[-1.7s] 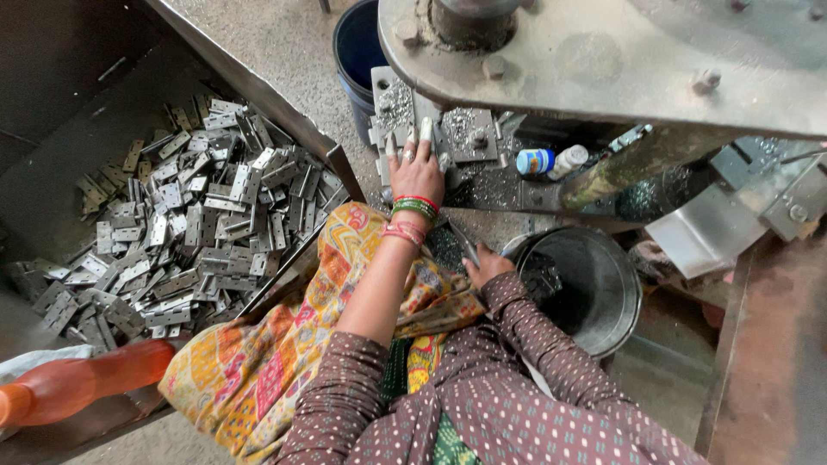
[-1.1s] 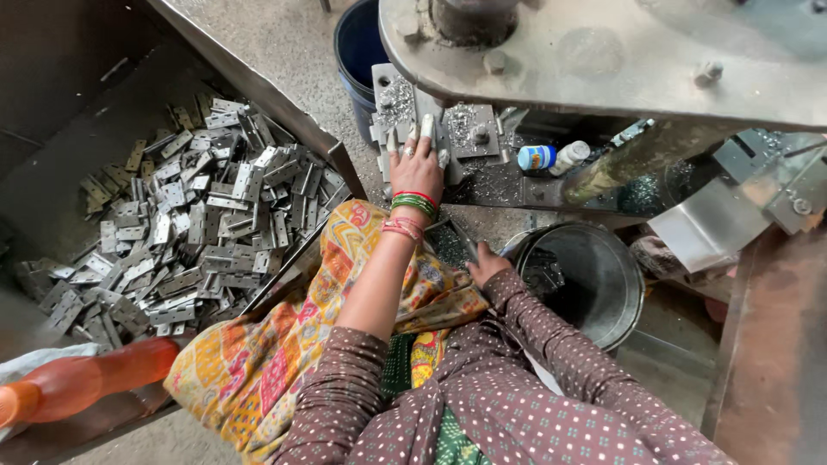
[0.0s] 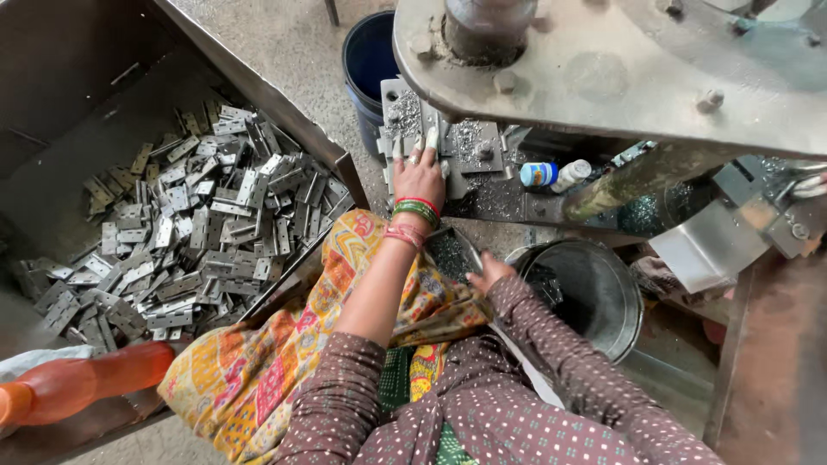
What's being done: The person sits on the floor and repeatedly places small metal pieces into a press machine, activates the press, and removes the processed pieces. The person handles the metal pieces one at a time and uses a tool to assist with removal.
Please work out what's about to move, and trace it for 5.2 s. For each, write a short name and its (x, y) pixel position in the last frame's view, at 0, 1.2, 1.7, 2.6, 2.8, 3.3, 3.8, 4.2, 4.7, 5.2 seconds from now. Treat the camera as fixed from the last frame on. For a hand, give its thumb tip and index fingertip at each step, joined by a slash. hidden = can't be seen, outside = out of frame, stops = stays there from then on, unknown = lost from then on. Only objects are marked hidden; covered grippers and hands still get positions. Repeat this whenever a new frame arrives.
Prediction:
metal press lever handle: (473, 257) (509, 240) (491, 247) (484, 249) (477, 266) (477, 265) (479, 247) (476, 245) (477, 246) (476, 257)
steel hinge: hidden (268, 189) (444, 167) (433, 124) (433, 122) (434, 117) (444, 199) (449, 169) (447, 165) (439, 141)
left hand: (434, 170)/(434, 170) (287, 192)/(277, 186) (454, 203)/(449, 177) (443, 165)/(443, 164) (441, 162)/(441, 160) (442, 151)/(441, 150) (447, 210)/(445, 190) (446, 175)/(442, 164) (443, 186)/(443, 179) (440, 174)/(439, 173)
right hand: (470, 276)/(483, 262) (510, 263)/(527, 247) (489, 267)/(507, 250) (478, 268)/(496, 259) (476, 278)/(490, 265) (474, 272)/(484, 268) (472, 265)/(493, 252) (471, 265)/(490, 256) (471, 266)/(492, 253) (473, 274)/(488, 258)

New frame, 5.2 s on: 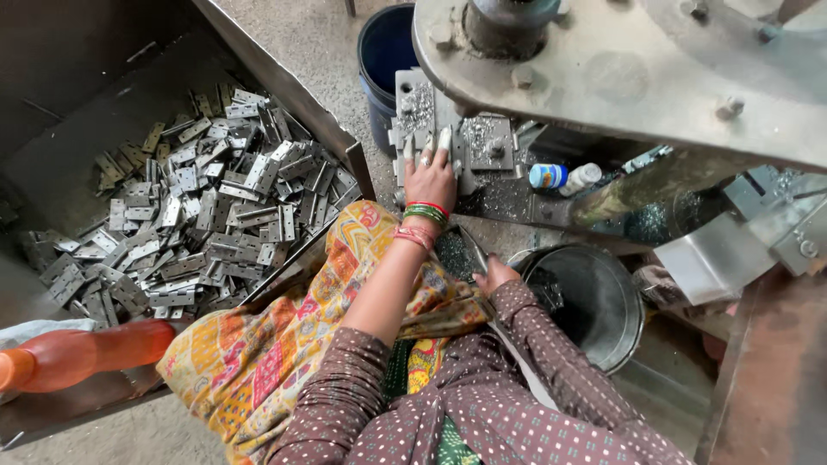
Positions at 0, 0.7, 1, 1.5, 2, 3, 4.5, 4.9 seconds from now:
metal press lever handle: (478, 257) (477, 256) (494, 259) (521, 240) (512, 238) (482, 246) (483, 250) (477, 258)
steel hinge: (450, 137) (445, 116) (452, 114) (452, 114) (452, 114) (452, 114) hidden hidden
steel hinge: hidden hidden hidden hidden (302, 218) (455, 172) (446, 126) (442, 123)
left hand: (448, 171)/(447, 170) (446, 152)/(445, 153) (455, 171)/(452, 155) (315, 225)/(312, 219) (306, 231)/(303, 224) (451, 198)/(449, 182) (450, 163)/(449, 154) (446, 167)/(444, 166)
right hand: (474, 274)/(490, 259) (475, 272)/(489, 267) (484, 273)/(504, 266) (513, 261)/(535, 250) (504, 258)/(526, 249) (472, 267)/(495, 252) (470, 266)/(492, 259) (468, 273)/(486, 265)

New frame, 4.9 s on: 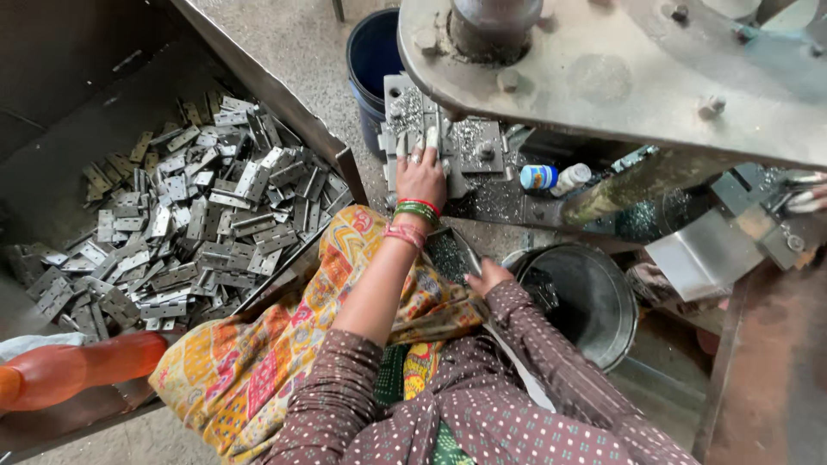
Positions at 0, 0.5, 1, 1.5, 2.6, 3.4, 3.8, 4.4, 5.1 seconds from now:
metal press lever handle: (472, 260) (472, 261) (473, 246) (472, 247) (469, 268) (474, 258) (476, 261) (490, 259) (516, 240)
steel hinge: (433, 127) (435, 122) (442, 180) (423, 167) (436, 140) (433, 127) (435, 118) stops
left hand: (438, 171)/(436, 169) (435, 155)/(434, 156) (441, 184)/(444, 174) (422, 179)/(405, 164) (443, 173)/(437, 165) (438, 171)/(437, 168) (442, 159)/(442, 155) (453, 167)/(453, 162) (313, 238)/(310, 228)
right hand: (463, 275)/(481, 267) (467, 278)/(482, 271) (467, 266)/(484, 251) (465, 266)/(487, 252) (466, 276)/(479, 258) (469, 276)/(486, 268) (469, 275)/(484, 266) (479, 270)/(494, 252) (509, 259)/(530, 248)

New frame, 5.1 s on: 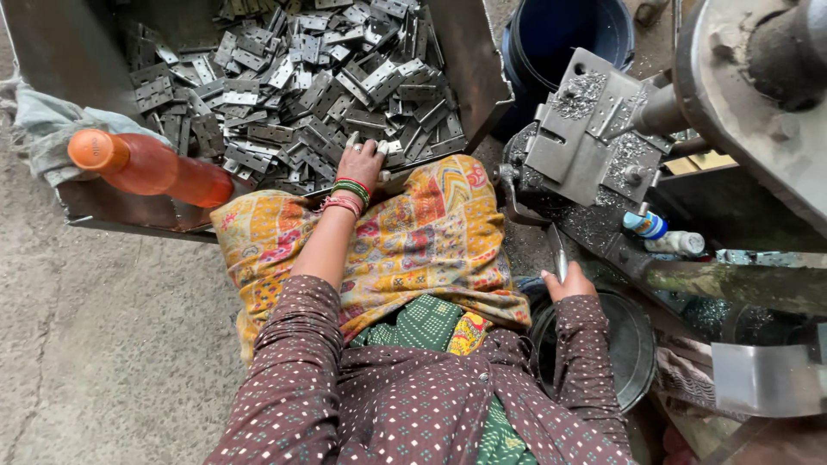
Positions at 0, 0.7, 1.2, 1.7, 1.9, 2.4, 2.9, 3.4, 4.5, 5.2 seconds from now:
metal press lever handle: (560, 260) (535, 252) (519, 248) (503, 261) (505, 259) (508, 257) (509, 258) (505, 258) (519, 244) (510, 240)
steel hinge: hidden (391, 124) (581, 169) (587, 127) (589, 123) (583, 116) (583, 118) (584, 120) (585, 192) (577, 164)
left hand: (382, 160)/(385, 149) (377, 132)/(388, 115) (528, 191)/(530, 173) (531, 171)/(530, 164) (531, 170)/(528, 167) (534, 159)/(530, 158) (538, 154)/(534, 153) (534, 160)/(533, 158) (528, 192)/(538, 176) (519, 180)/(520, 155)
right hand: (544, 273)/(568, 274) (520, 267)/(542, 267) (506, 267)/(526, 263) (495, 273)/(508, 270) (491, 271)/(514, 261) (492, 264)/(516, 258) (495, 264)/(510, 262) (490, 262)/(514, 254) (501, 259)/(528, 256) (497, 259)/(518, 255)

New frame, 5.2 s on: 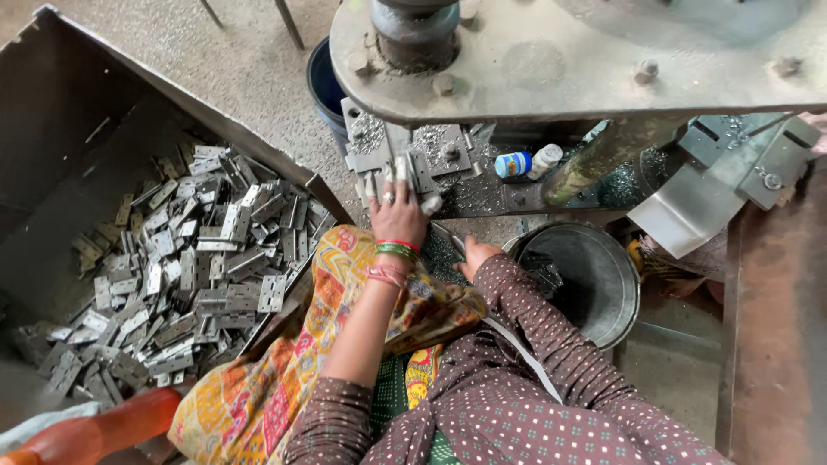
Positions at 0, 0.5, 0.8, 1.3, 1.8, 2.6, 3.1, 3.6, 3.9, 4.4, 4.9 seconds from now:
metal press lever handle: (459, 244) (452, 256) (424, 251) (406, 232) (442, 257) (493, 249) (501, 219) (486, 238) (475, 238) stops
steel hinge: (416, 172) (399, 147) (393, 145) (383, 142) (389, 138) (400, 129) stops
steel hinge: hidden hidden hidden hidden hidden hidden (298, 261) (416, 165) (444, 189) (438, 196) (453, 204)
left hand: (418, 200)/(404, 182) (404, 187)/(401, 182) (376, 189)/(374, 182) (368, 171)/(361, 165) (394, 182)/(392, 180) (418, 185)/(412, 173) (298, 264)/(297, 250) (417, 177)/(396, 154) (439, 211)/(423, 186) (426, 217)/(426, 185) (447, 218)/(448, 191)
right hand: (460, 267)/(475, 251) (455, 274)/(466, 261) (427, 257)/(426, 273) (411, 247)/(415, 254) (445, 263)/(453, 270) (484, 264)/(499, 249) (499, 243)/(519, 227) (482, 257)/(500, 241) (472, 261)/(491, 243) (471, 259)/(491, 242) (476, 256)/(495, 236)

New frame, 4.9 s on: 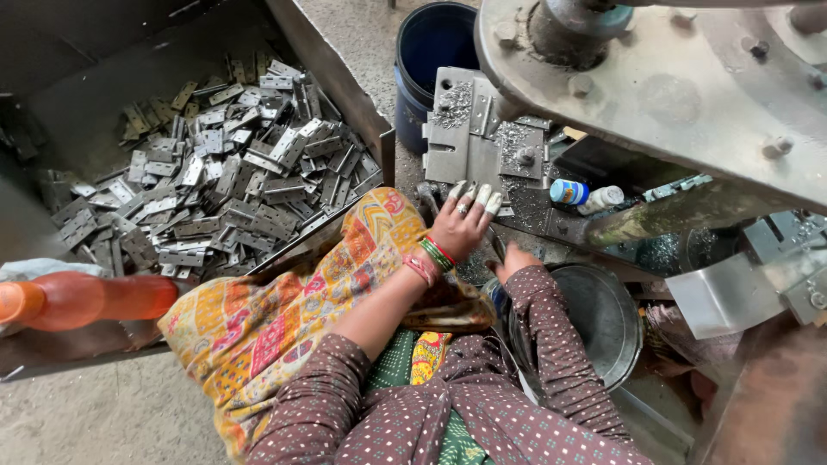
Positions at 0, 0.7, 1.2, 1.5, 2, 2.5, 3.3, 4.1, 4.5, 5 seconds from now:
metal press lever handle: (499, 245) (493, 243) (481, 263) (491, 253) (490, 255) (489, 256) (484, 252) (484, 259) (480, 264) (490, 262)
steel hinge: (491, 207) (479, 179) (474, 136) (472, 119) (473, 119) (473, 142) (472, 161) (473, 139) (472, 125) (478, 114)
left hand: (481, 218)/(492, 192) (477, 208)/(473, 196) (470, 176)/(469, 169) (471, 164)/(471, 164) (469, 158)/(468, 158) (475, 179)/(466, 178) (458, 182)/(457, 159) (468, 171)/(468, 165) (466, 171)/(465, 170) (474, 162)/(475, 161)
right hand: (488, 264)/(511, 252) (482, 266)/(508, 252) (478, 278)/(493, 270) (482, 271)/(501, 265) (479, 272)/(499, 264) (477, 272)/(499, 269) (477, 270)/(497, 262) (478, 274)/(495, 269) (473, 280)/(491, 270) (479, 274)/(495, 270)

